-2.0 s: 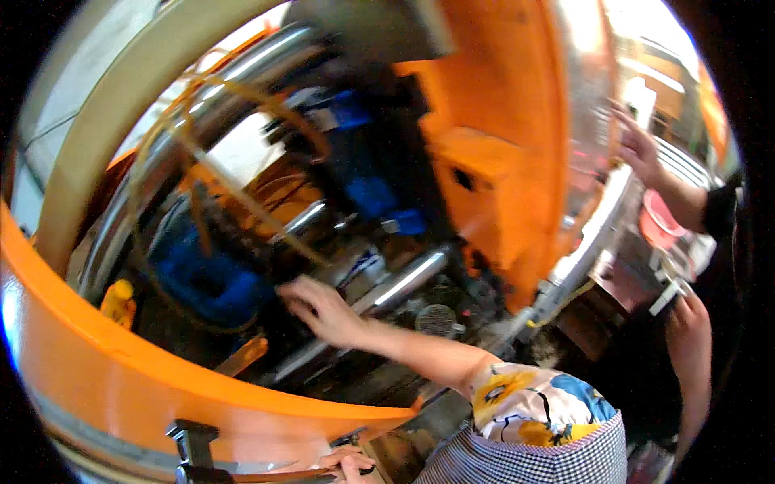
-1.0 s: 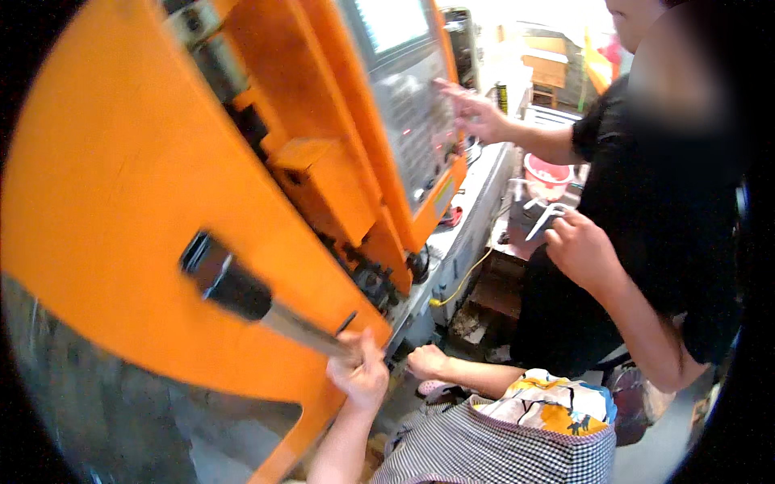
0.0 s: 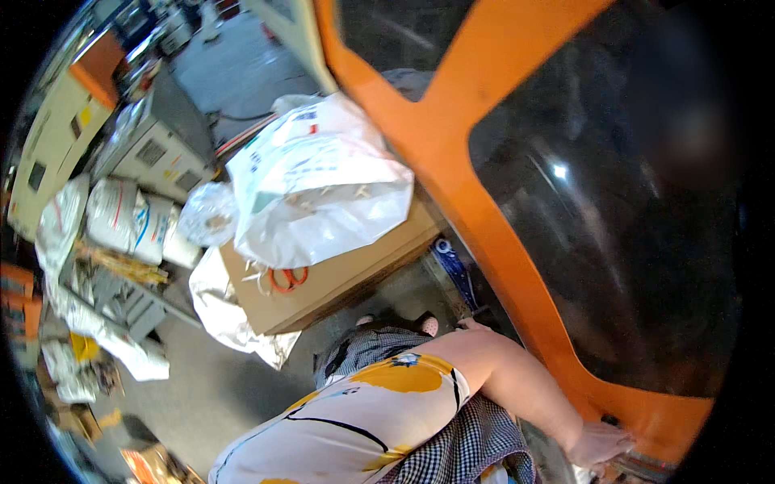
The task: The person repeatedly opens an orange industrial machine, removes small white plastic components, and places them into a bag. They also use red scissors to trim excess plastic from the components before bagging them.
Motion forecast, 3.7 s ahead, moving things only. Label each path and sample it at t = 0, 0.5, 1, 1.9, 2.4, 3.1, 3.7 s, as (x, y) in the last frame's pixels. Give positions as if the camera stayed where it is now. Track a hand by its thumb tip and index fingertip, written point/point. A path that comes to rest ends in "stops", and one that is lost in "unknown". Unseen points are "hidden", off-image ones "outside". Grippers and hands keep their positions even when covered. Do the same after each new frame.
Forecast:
orange sliding machine door with windows: (581, 206) (587, 180) stops
curved white plastic runner: (256, 275) (256, 275) (243, 292) (237, 294) (253, 302) (268, 311) (262, 313)
white plastic disc with stem: hidden hidden (240, 282) (225, 284) (252, 265) (290, 293) (284, 290)
left hand: (598, 472)/(626, 446) (290, 291)/(282, 286) (238, 300)/(242, 303) (218, 308)/(230, 315) (240, 311)/(250, 320) (260, 339)/(257, 324) (254, 337)/(252, 325)
right hand: (451, 332)/(455, 329) (401, 322)/(404, 314) (300, 308)/(296, 294) (230, 277)/(218, 263) (249, 279)/(248, 282) (288, 299)/(294, 303) (275, 281)/(288, 293)

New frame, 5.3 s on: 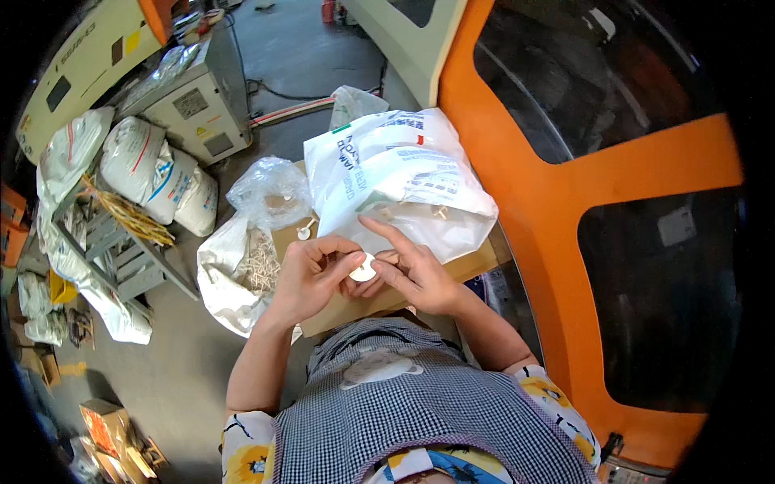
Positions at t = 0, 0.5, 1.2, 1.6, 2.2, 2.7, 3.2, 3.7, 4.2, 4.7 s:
white plastic disc with stem: (362, 266) (415, 269) hidden hidden hidden hidden hidden hidden hidden hidden
white plastic disc with stem: (304, 232) (304, 232) (304, 232) (304, 232) (304, 232) (304, 232) (304, 232) (304, 232) (304, 232) (304, 214)
left hand: (360, 257)/(362, 258) (400, 261)/(409, 261) (383, 281)/(388, 279) (370, 265)/(368, 251) (460, 328)/(477, 303) (365, 302)/(352, 297) (348, 267)/(338, 269) (311, 251)/(310, 247) (309, 243)/(303, 235) (327, 231)/(309, 205)
right hand: (379, 266)/(366, 220) (432, 274)/(432, 221) (415, 239)/(406, 231) (411, 216)/(383, 220) (415, 245)/(402, 237) (413, 302)/(407, 302) (406, 310)/(403, 308) (393, 321)/(393, 316) (397, 326)/(397, 322) (399, 331)/(400, 327)

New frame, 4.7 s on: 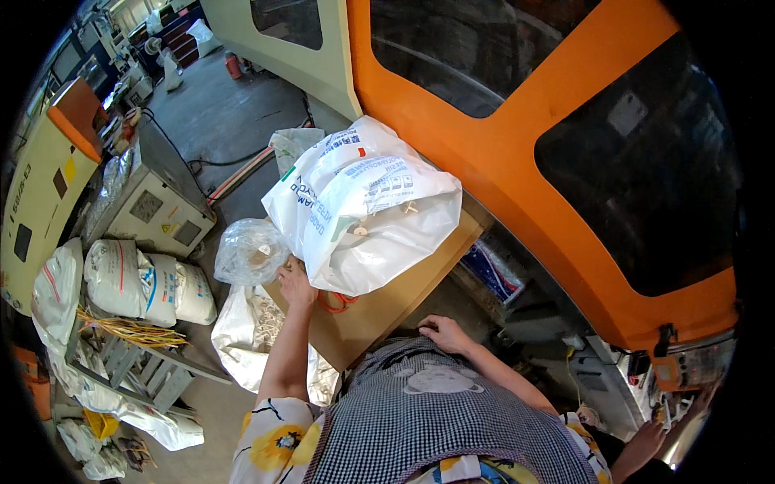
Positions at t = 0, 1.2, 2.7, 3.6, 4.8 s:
orange sliding machine door with windows: (618, 163) (618, 163) (618, 163) (669, 138) (491, 32)
left hand: (316, 272)/(290, 256) (300, 274)/(295, 266) (494, 308)/(504, 300) (431, 249)/(433, 241) (556, 168)/(549, 175)

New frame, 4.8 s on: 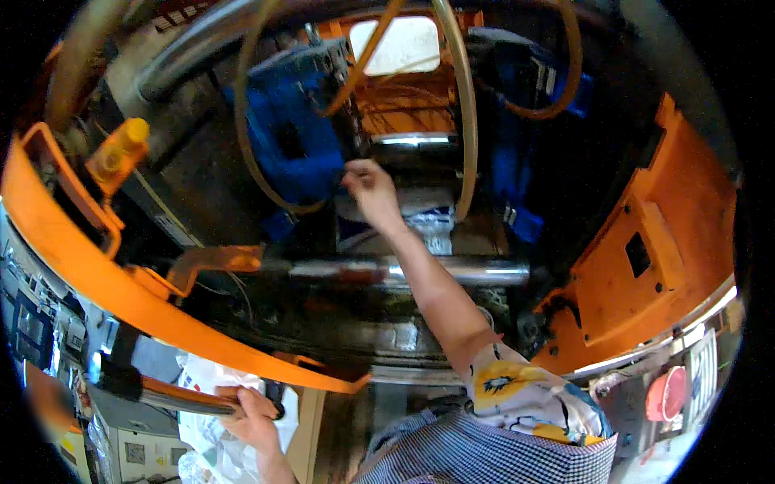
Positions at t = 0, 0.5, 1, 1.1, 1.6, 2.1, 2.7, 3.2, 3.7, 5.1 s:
orange sliding machine door with windows: (133, 309) (169, 318) (136, 304) stops
left hand: (240, 385)/(244, 391) (221, 383)/(198, 382) (418, 381)/(414, 373) (428, 351)/(428, 348) (404, 311)/(416, 312) (368, 299)/(388, 297) (361, 300)/(384, 300) (362, 299)/(382, 300) (364, 299)/(373, 290) (360, 296)/(378, 291)
right hand: (353, 183)/(353, 174) (467, 326)/(463, 313) (470, 322)/(468, 317) (469, 322)/(467, 317) (431, 341)/(421, 334) (383, 188)/(378, 183) (369, 136)/(371, 138) (367, 138)/(367, 139) (377, 146)/(370, 136) (367, 121)/(371, 111)

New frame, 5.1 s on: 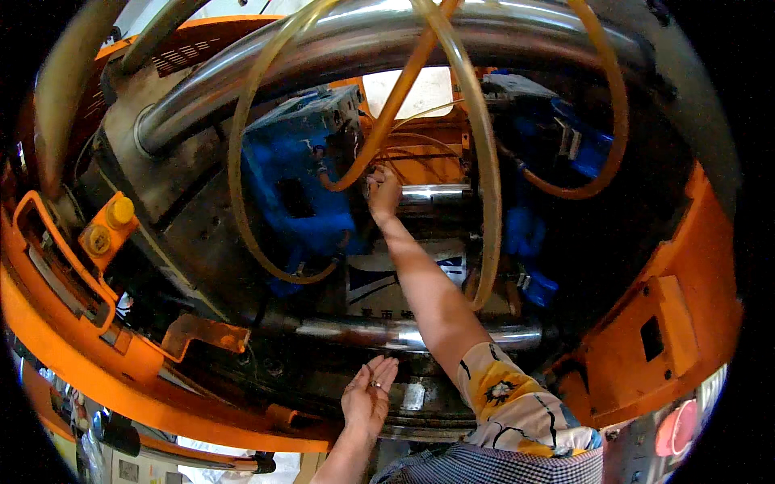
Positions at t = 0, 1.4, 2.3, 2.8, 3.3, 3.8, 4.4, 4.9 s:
small metal inserts: (375, 385) hidden (382, 389) (376, 388) (375, 391) (377, 401) (379, 413) hidden
left hand: (362, 366)/(380, 358) (363, 362)/(380, 357) (366, 370)/(384, 365) (362, 369)/(379, 365) (360, 371)/(380, 365) (344, 370)/(372, 363) (353, 397)/(382, 385) (358, 409)/(380, 408)
right hand: (371, 179)/(375, 168) (388, 380)/(388, 376) (361, 159)/(365, 151) (363, 158)/(369, 147) (366, 170)/(371, 152) (382, 389)/(375, 385) (375, 165)/(374, 160) (357, 132)/(359, 122)

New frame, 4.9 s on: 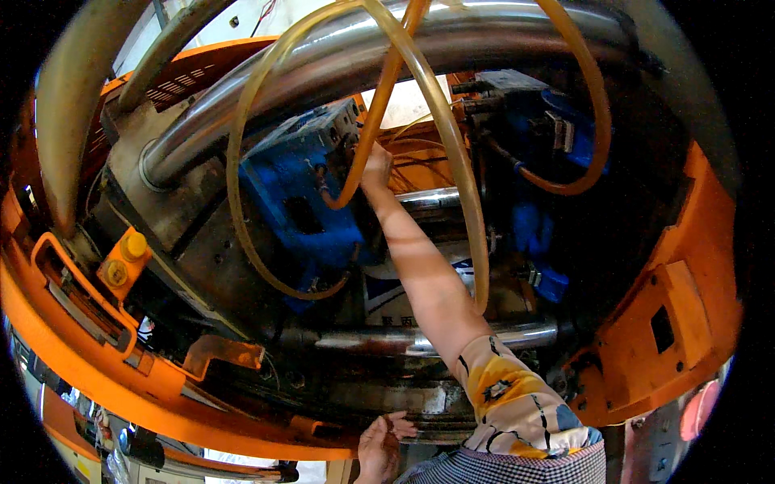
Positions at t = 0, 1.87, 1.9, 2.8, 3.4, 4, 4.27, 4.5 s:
orange sliding machine door with windows: (145, 414) (388, 343) (406, 343) (395, 324) stops
white plastic runner with discs: hidden hidden hidden (400, 482) outside outside outside outside
left hand: (378, 416)/(400, 415) (621, 467)/(626, 449) (626, 471)/(633, 451) outside outside outside outside outside
right hand: (358, 146)/(359, 136) outside outside (464, 476)/(456, 472) (452, 459)/(450, 457) outside outside outside

